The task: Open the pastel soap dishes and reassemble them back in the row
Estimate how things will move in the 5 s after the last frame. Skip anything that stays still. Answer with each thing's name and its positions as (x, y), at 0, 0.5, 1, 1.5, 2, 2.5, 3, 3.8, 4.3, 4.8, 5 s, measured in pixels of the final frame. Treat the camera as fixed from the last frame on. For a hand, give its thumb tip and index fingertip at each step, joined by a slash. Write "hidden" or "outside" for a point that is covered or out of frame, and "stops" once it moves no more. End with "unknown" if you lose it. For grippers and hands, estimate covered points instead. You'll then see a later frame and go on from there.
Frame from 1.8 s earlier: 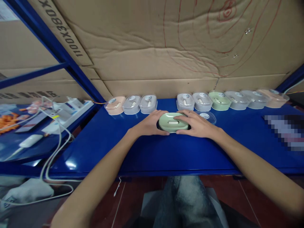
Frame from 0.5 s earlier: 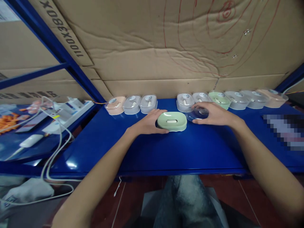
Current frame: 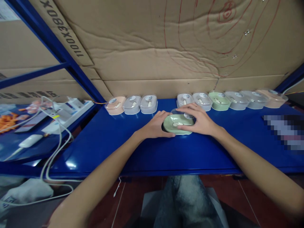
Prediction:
green soap dish: (176, 125) (177, 125) (177, 125) (177, 125) (178, 126) (179, 125) (169, 116) (171, 107) (170, 102) stops
clear lid with round sticker: (182, 118) (179, 122) (179, 121) (178, 122) (179, 122) (179, 122) (169, 113) (171, 103) (170, 99) stops
gray slotted soap dish: (149, 104) (149, 104) (149, 104) (149, 104) (149, 104) (149, 104) (149, 104) (149, 104) (149, 104) (157, 108) (157, 111)
clear lid with round sticker: (149, 101) (149, 101) (149, 101) (149, 101) (149, 101) (149, 101) (149, 101) (149, 101) (149, 101) (156, 105) (157, 108)
left hand: (176, 137)/(176, 117) (179, 137)/(175, 112) (179, 137)/(175, 111) (178, 137)/(176, 113) (179, 137)/(178, 113) (173, 136)/(180, 116) (172, 126)/(166, 113) (170, 113)/(170, 105) (167, 108)/(165, 99) (159, 110)/(154, 106) (158, 114)/(154, 109)
right hand: (178, 127)/(175, 111) (174, 132)/(171, 116) (173, 132)/(171, 117) (173, 132)/(170, 117) (175, 124)/(171, 116) (186, 107)/(180, 110) (192, 103)/(188, 106) (191, 103)/(186, 107) (191, 104)/(186, 107) stops

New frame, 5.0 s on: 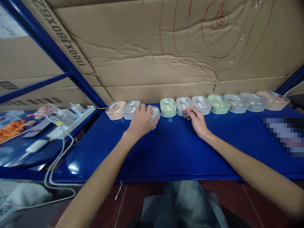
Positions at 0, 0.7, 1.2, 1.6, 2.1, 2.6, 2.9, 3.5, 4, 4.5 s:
gray slotted soap dish: (153, 117) (173, 128) (173, 131) (171, 128) (165, 127) (166, 127) (168, 129) (172, 130) stops
clear lid with round sticker: (154, 113) (173, 125) (174, 125) (193, 112) (196, 122) (196, 123) (206, 124) stops
left hand: (156, 118)/(153, 113) (175, 136)/(179, 117) (176, 141)/(175, 112) (170, 139)/(171, 114) (163, 138)/(166, 119) (164, 138)/(167, 119) (168, 139)/(170, 119) (173, 140)/(175, 117) (173, 139)/(174, 117) (173, 140)/(173, 115)
right hand: (186, 109)/(184, 111) (173, 136)/(172, 114) (173, 134)/(173, 116) (188, 119)/(187, 106) (198, 130)/(193, 115) (197, 132)/(191, 115) (181, 129)/(178, 111) (175, 139)/(170, 121) (175, 137)/(171, 123) (175, 138)/(171, 124)

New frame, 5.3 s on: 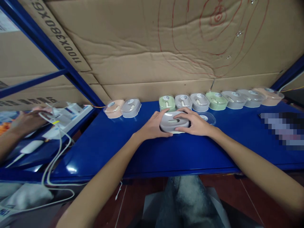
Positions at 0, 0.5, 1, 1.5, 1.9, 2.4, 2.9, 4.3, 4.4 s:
gray slotted soap dish: (174, 122) (176, 116) (175, 117) (174, 120) (171, 117) (169, 114) (172, 118) (173, 120) (173, 121)
left hand: (173, 136)/(171, 109) (173, 133)/(168, 107) (175, 130)/(168, 105) (175, 132)/(172, 107) (172, 129)/(170, 106) (171, 126)/(167, 104) (172, 130)/(170, 107) stops
right hand: (175, 130)/(172, 120) (177, 123)/(177, 115) (177, 124)/(176, 116) (175, 130)/(173, 118) (176, 128)/(173, 109) (176, 124)/(174, 104) (177, 127)/(174, 116) (179, 130)/(176, 119) (179, 129)/(176, 119)

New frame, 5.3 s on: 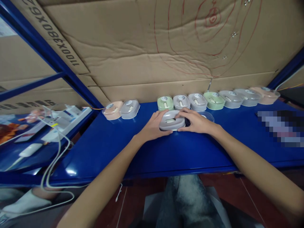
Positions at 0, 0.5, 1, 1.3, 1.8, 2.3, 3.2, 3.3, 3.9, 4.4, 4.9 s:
clear lid with round sticker: (206, 117) (206, 117) (206, 117) (206, 117) (206, 117) (206, 117) (206, 117) (206, 117) (206, 117) (198, 121) (200, 121)
right hand: (178, 130)/(175, 120) (177, 131)/(174, 120) (177, 133)/(174, 122) (177, 134)/(174, 122) (181, 116)/(185, 115) (181, 116)/(188, 119) (185, 114)/(186, 116) (185, 113)/(186, 115) (185, 112)/(186, 114) (184, 119)/(187, 115) (199, 131)/(193, 116)

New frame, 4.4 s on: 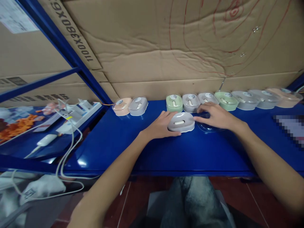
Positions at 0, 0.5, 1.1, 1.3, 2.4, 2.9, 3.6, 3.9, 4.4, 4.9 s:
gray slotted soap dish: (181, 123) (180, 123) (185, 126) (185, 126) (184, 125) (184, 125) (186, 126) stops
clear lid with round sticker: (209, 122) (210, 122) (192, 118) (190, 119) (187, 122) stops
left hand: (181, 135)/(181, 113) (177, 135)/(177, 111) (186, 138)/(182, 110) (186, 139)/(182, 109) (186, 137)/(182, 112) (186, 137)/(181, 112) (187, 137)/(183, 113) (187, 138)/(183, 113) (187, 137)/(189, 112) (188, 133)/(190, 113)
right hand: (194, 119)/(197, 115) (208, 132)/(203, 116) (184, 128)/(182, 109) (182, 129)/(181, 111) (180, 131)/(178, 114) (179, 132)/(177, 113) (183, 120)/(178, 114) (188, 111)/(182, 113) (191, 108)/(186, 113) (189, 110)/(185, 112)

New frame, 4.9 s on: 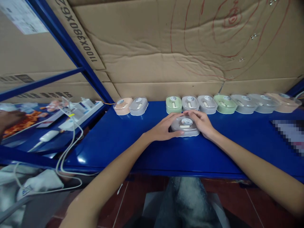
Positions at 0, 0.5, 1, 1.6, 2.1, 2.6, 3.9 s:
gray slotted soap dish: (185, 127) (175, 129) (155, 117) (157, 112) (158, 107) stops
clear lid with round sticker: (185, 124) (175, 126) (155, 114) (157, 108) (158, 103) stops
left hand: (185, 134)/(188, 115) (171, 138)/(176, 119) (162, 122)/(149, 112) (156, 119)/(151, 110) (158, 115)/(153, 105) (158, 115)/(153, 102) (149, 109)/(139, 104)

